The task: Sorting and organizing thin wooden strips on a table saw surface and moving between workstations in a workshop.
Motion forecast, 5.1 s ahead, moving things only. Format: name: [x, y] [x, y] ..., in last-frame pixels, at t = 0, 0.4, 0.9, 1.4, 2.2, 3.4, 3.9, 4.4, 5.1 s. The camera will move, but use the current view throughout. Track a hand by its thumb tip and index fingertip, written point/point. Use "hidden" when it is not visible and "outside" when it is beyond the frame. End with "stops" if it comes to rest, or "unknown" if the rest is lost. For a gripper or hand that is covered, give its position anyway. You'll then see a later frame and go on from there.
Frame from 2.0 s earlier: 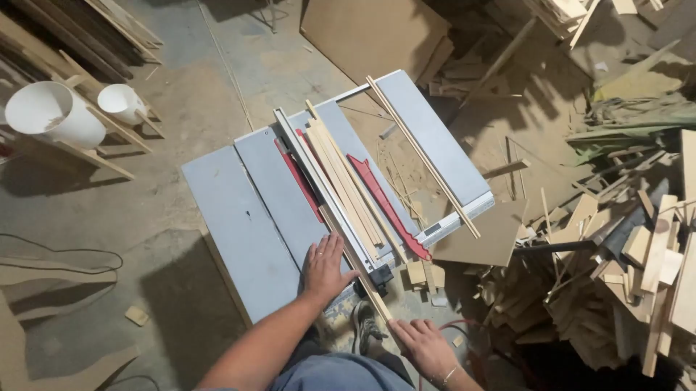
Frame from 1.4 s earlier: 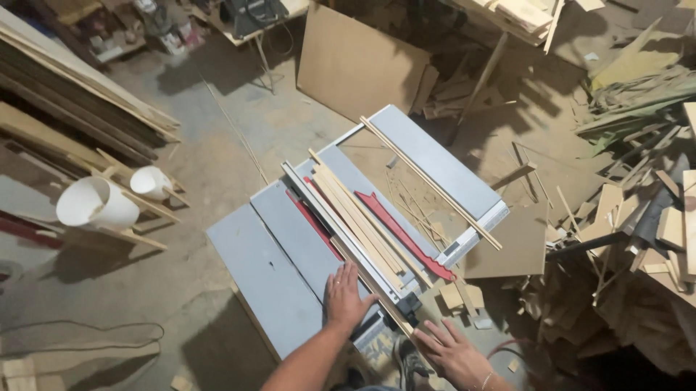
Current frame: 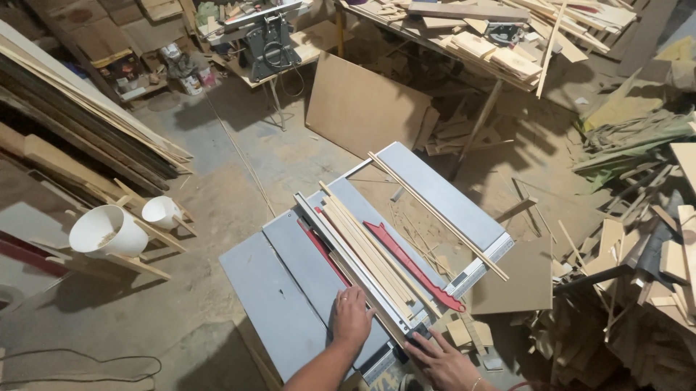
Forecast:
wide wooden strip: [369, 303] [364, 301] [361, 296] [358, 292] [354, 288] [347, 277] [343, 270] [338, 265] [334, 258]
left hand: [377, 311]/[363, 289] [379, 318]/[364, 291] [381, 320]/[358, 287] [380, 319]/[365, 294] [388, 348]/[371, 303] [383, 353]/[373, 306] [370, 344]/[368, 300] [370, 337]/[365, 296] [365, 329]/[361, 289]
right hand: [426, 383]/[423, 367] [423, 380]/[404, 359] [418, 373]/[407, 356] [416, 366]/[392, 344] [406, 356]/[389, 340] [399, 348]/[393, 335] [391, 347]/[377, 321] [385, 333]/[371, 314] [380, 325]/[368, 307]

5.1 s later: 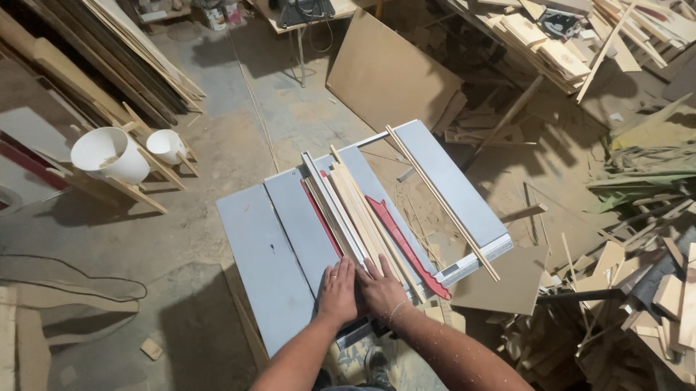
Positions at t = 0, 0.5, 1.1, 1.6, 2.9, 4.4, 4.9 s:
wide wooden strip: [332, 227] [331, 225] [329, 226] [331, 224] [328, 216] [322, 207] [320, 205]
red push stick: [405, 248] [405, 248] [402, 245] [411, 256] [368, 289] [367, 284] [365, 281]
left hand: [349, 301]/[352, 262] [348, 298]/[353, 264] [365, 293]/[354, 265] [364, 287]/[354, 261] [354, 279]/[353, 258] [301, 158]/[299, 169] [301, 163]/[300, 168]
right hand: [364, 300]/[356, 281] [364, 289]/[359, 275] [411, 277]/[417, 260] [426, 298]/[428, 276] [412, 353]/[382, 313] [401, 350]/[382, 310] [401, 349]/[379, 306]

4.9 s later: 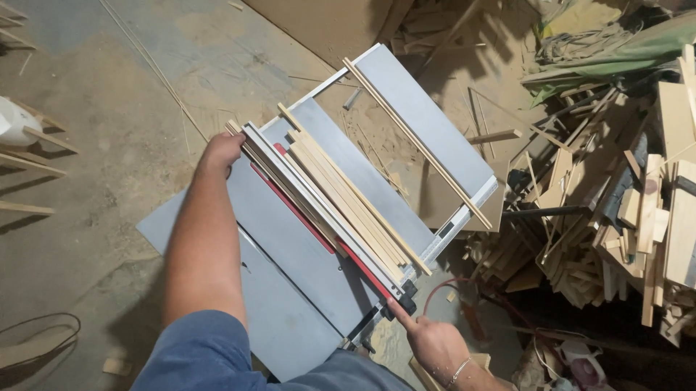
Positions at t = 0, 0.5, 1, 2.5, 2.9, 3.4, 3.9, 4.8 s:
wide wooden strip: [285, 187] [280, 184] [275, 179] [270, 171] [266, 168] [263, 164] [260, 162] [250, 150]
red push stick: [372, 278] [368, 276] [365, 273] [363, 273] [361, 270] [359, 267] [356, 265] [354, 280]
left hand: [243, 137]/[243, 144] [241, 135]/[239, 135] [237, 129]/[232, 127] [227, 120]/[220, 123] [224, 116]/[218, 117] [222, 115]/[211, 119] [219, 113]/[215, 112] [209, 104]/[204, 101]
right hand: [427, 340]/[392, 300] [424, 335]/[387, 297] [422, 331]/[384, 292] [406, 333]/[385, 295] [401, 331]/[385, 294] [400, 326]/[382, 290] [391, 326]/[377, 287] [392, 367]/[380, 308]

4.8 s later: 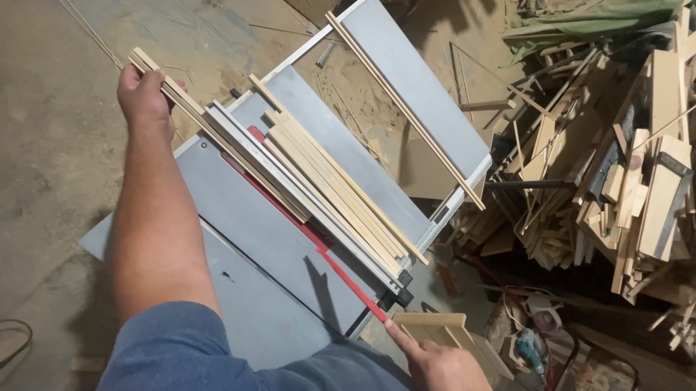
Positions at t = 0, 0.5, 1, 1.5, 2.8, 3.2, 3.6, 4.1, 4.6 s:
wide wooden strip: [221, 136] [198, 116] [155, 84] [44, 216] outside outside outside outside outside
narrow wooden strip: hidden hidden hidden hidden outside outside outside outside [400, 269]
red push stick: [359, 291] [350, 311] [336, 325] [296, 289] [309, 308] stops
left hand: [159, 78]/[153, 75] [134, 55]/[130, 49] outside outside outside outside outside outside outside
right hand: [404, 380]/[387, 318] outside/[381, 337] [390, 383]/[374, 342] [351, 331]/[326, 309] [300, 289]/[300, 265] [342, 346]/[326, 348] unknown

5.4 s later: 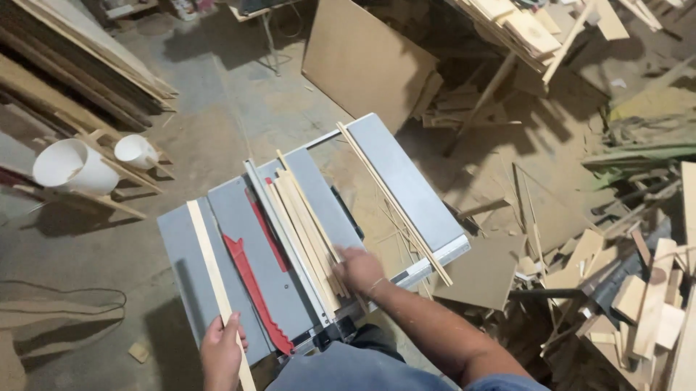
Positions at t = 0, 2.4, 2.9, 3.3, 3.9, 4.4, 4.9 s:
pair of thin wooden sticks: [395, 203] [575, 136] [567, 19] [574, 4] hidden hidden hidden
right hand: [334, 265]/[334, 246] [544, 206]/[537, 208] [547, 59]/[540, 58] [536, 50]/[533, 51] [440, 166]/[439, 169] [356, 304]/[361, 301] [330, 296]/[339, 300]

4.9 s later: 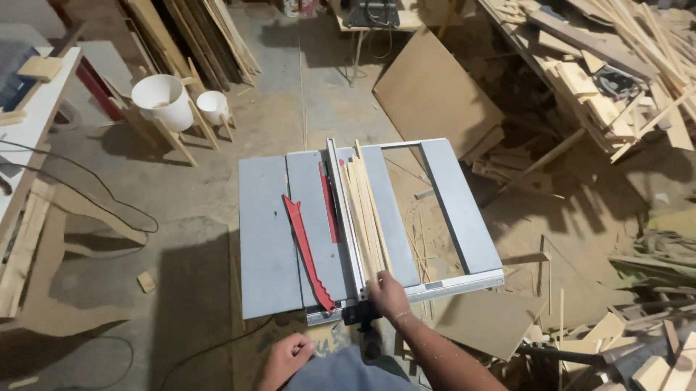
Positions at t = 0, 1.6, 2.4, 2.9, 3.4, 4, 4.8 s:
bundle of wooden strips: [364, 223] [361, 227] [375, 255] [367, 261] [359, 263] [365, 266] [312, 244]
right hand: [369, 280]/[376, 287] [335, 162]/[341, 150] [384, 220]/[391, 210] [393, 313]/[382, 318] [361, 327]/[375, 321] [370, 318]/[376, 317] [348, 333]/[344, 309]

